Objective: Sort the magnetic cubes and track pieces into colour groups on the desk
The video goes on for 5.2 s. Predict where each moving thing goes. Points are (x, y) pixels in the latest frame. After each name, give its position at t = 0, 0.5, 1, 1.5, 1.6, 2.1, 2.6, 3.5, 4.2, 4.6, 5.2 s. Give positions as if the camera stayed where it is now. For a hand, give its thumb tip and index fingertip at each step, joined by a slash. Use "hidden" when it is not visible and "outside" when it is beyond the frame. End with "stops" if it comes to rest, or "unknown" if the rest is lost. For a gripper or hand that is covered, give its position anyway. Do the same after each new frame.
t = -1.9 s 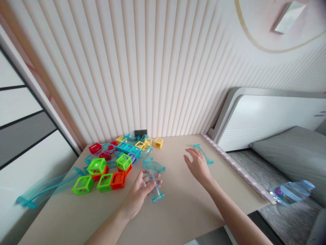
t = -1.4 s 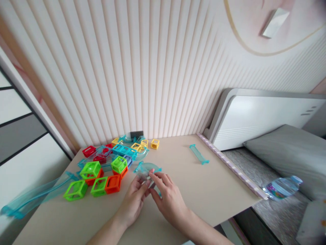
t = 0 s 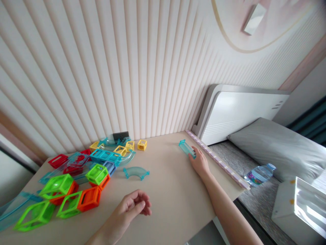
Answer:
curved clear blue track piece: (127, 158) (127, 158) (127, 158) (127, 158) (127, 158) (127, 158) (127, 158) (127, 158) (125, 160) (130, 157) (143, 162)
left hand: (146, 200)/(150, 202) (146, 201)/(149, 203) (145, 202)/(149, 203) (146, 201)/(149, 203) (146, 202)/(149, 203) (146, 202)/(149, 204) (146, 202)/(150, 202) (147, 204)/(150, 206) (124, 181)/(131, 172) (125, 181)/(130, 179) (129, 179)/(127, 164)
right hand: (190, 154)/(192, 146) (190, 154)/(191, 148) (193, 158)/(197, 150) (192, 158)/(196, 151) (192, 158)/(196, 152) (196, 156)/(199, 150) (194, 156)/(197, 150) (186, 156)/(190, 147) (127, 162)/(120, 156) (127, 156)/(126, 157) (138, 155)/(135, 158)

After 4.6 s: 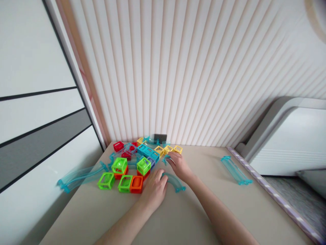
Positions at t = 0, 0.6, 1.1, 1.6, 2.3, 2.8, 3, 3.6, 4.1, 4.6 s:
curved clear blue track piece: (174, 180) (174, 180) (174, 180) (174, 180) (174, 180) (176, 185) (176, 182) (174, 186) (177, 184) (181, 184)
curved clear blue track piece: (168, 160) (184, 170) (183, 190) (174, 177) (204, 169) (183, 178) (188, 173) (182, 181) stops
left hand: (164, 182)/(167, 181) (170, 181)/(169, 166) (168, 182)/(168, 170) (167, 176)/(162, 168) (163, 181)/(164, 169) (168, 187)/(168, 170) (171, 191)/(170, 179) (173, 192)/(171, 173) (175, 189)/(172, 173) (172, 186)/(172, 171)
right hand: (167, 158)/(165, 158) (182, 162)/(177, 163) (176, 184)/(172, 195) (177, 184)/(174, 168) (203, 173)/(201, 165) (186, 182)/(182, 170) (189, 177)/(186, 167) (184, 183)/(178, 173) (184, 183)/(177, 174) (185, 188)/(182, 171)

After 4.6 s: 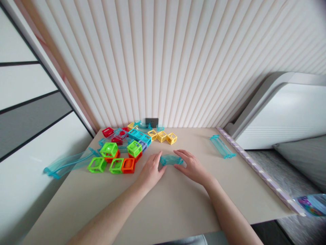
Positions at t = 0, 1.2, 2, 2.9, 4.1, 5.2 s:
curved clear blue track piece: (171, 161) (180, 157) (198, 133) (202, 132) (199, 133) (199, 133)
curved clear blue track piece: (172, 159) (181, 155) (199, 131) (203, 130) (199, 131) (199, 131)
yellow magnetic cube: (172, 138) (172, 138) (172, 138) (172, 138) (172, 137) (173, 148)
yellow magnetic cube: (162, 136) (162, 136) (162, 136) (162, 136) (162, 136) (164, 147)
left hand: (163, 165)/(163, 151) (172, 159)/(174, 148) (191, 136)/(191, 130) (195, 135)/(194, 129) (160, 168)/(166, 167) (162, 154)/(167, 146)
right hand: (175, 164)/(172, 151) (186, 161)/(184, 152) (201, 135)/(200, 129) (225, 152)/(225, 144) (172, 140)/(173, 133) (175, 150)/(172, 138)

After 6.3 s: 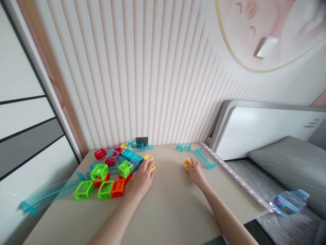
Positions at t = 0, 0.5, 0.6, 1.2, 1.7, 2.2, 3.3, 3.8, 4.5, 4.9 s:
yellow magnetic cube: hidden (192, 164) (191, 165) (192, 164) (192, 164) (191, 166) (160, 179) (151, 171) (150, 173) (161, 178)
yellow magnetic cube: (152, 168) (151, 168) (151, 168) (151, 166) (187, 156) (193, 160) (161, 167) (151, 161) (151, 163) (162, 167)
yellow magnetic cube: (149, 159) (149, 159) (149, 159) (149, 159) (149, 159) (149, 159) (149, 159) (156, 157) (166, 155) (173, 157)
left hand: (151, 170)/(155, 162) (150, 170)/(152, 160) (151, 171)/(152, 160) (148, 172)/(150, 158) (154, 173)/(150, 157) (154, 173)/(151, 157) (156, 168)/(160, 165) (145, 162)/(146, 158) (146, 163)/(148, 160) (159, 171)/(159, 162)

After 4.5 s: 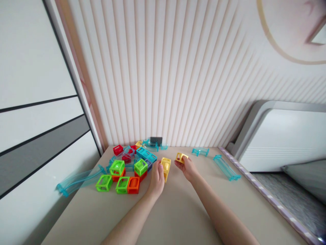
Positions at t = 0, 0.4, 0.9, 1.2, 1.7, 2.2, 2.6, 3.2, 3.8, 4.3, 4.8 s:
yellow magnetic cube: (165, 176) (176, 183) (175, 183) (173, 183) (172, 183) (167, 179) (184, 174) (255, 202) (254, 196) (252, 195) (252, 195)
yellow magnetic cube: (166, 165) (178, 172) (177, 175) (174, 172) (173, 173) (169, 170) (186, 167) (263, 198) (261, 193) (258, 190) (258, 190)
yellow magnetic cube: (181, 159) (191, 163) (183, 166) (176, 161) (176, 161) (172, 160) (191, 159) (275, 193) (271, 189) (267, 185) (267, 185)
left hand: (160, 165)/(162, 161) (174, 176)/(174, 165) (176, 177)/(175, 168) (171, 171)/(170, 161) (169, 169)/(171, 160) (164, 165)/(167, 160) (170, 170)/(172, 164) (176, 175)/(177, 179) (174, 182)/(174, 189) (166, 191)/(167, 195) (157, 203)/(164, 201)
right hand: (181, 156)/(178, 155) (188, 161)/(188, 158) (180, 166)/(178, 158) (180, 167)/(175, 157) (179, 165)/(175, 157) (170, 175)/(171, 164) (184, 175)/(189, 162) (258, 200)/(265, 194) (252, 200)/(255, 196) (253, 205)/(270, 201) (186, 193)/(178, 186)

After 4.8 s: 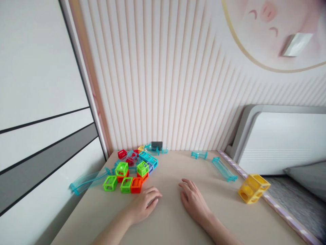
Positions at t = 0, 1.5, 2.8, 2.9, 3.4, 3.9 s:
curved clear blue track piece: (155, 150) (166, 162) (167, 171) (169, 171) (174, 170) (180, 169)
curved clear blue track piece: (148, 147) (164, 165) (160, 175) (159, 175) (157, 175) (160, 176)
left hand: (157, 200)/(163, 198) (158, 182)/(160, 171) (161, 175)/(162, 171) (159, 174)/(161, 168) (154, 168)/(158, 168) (158, 169)/(158, 167)
right hand: (184, 192)/(177, 186) (168, 166)/(168, 168) (170, 172)/(165, 173) (172, 171)/(167, 172) (178, 166)/(175, 164) (181, 167)/(180, 163)

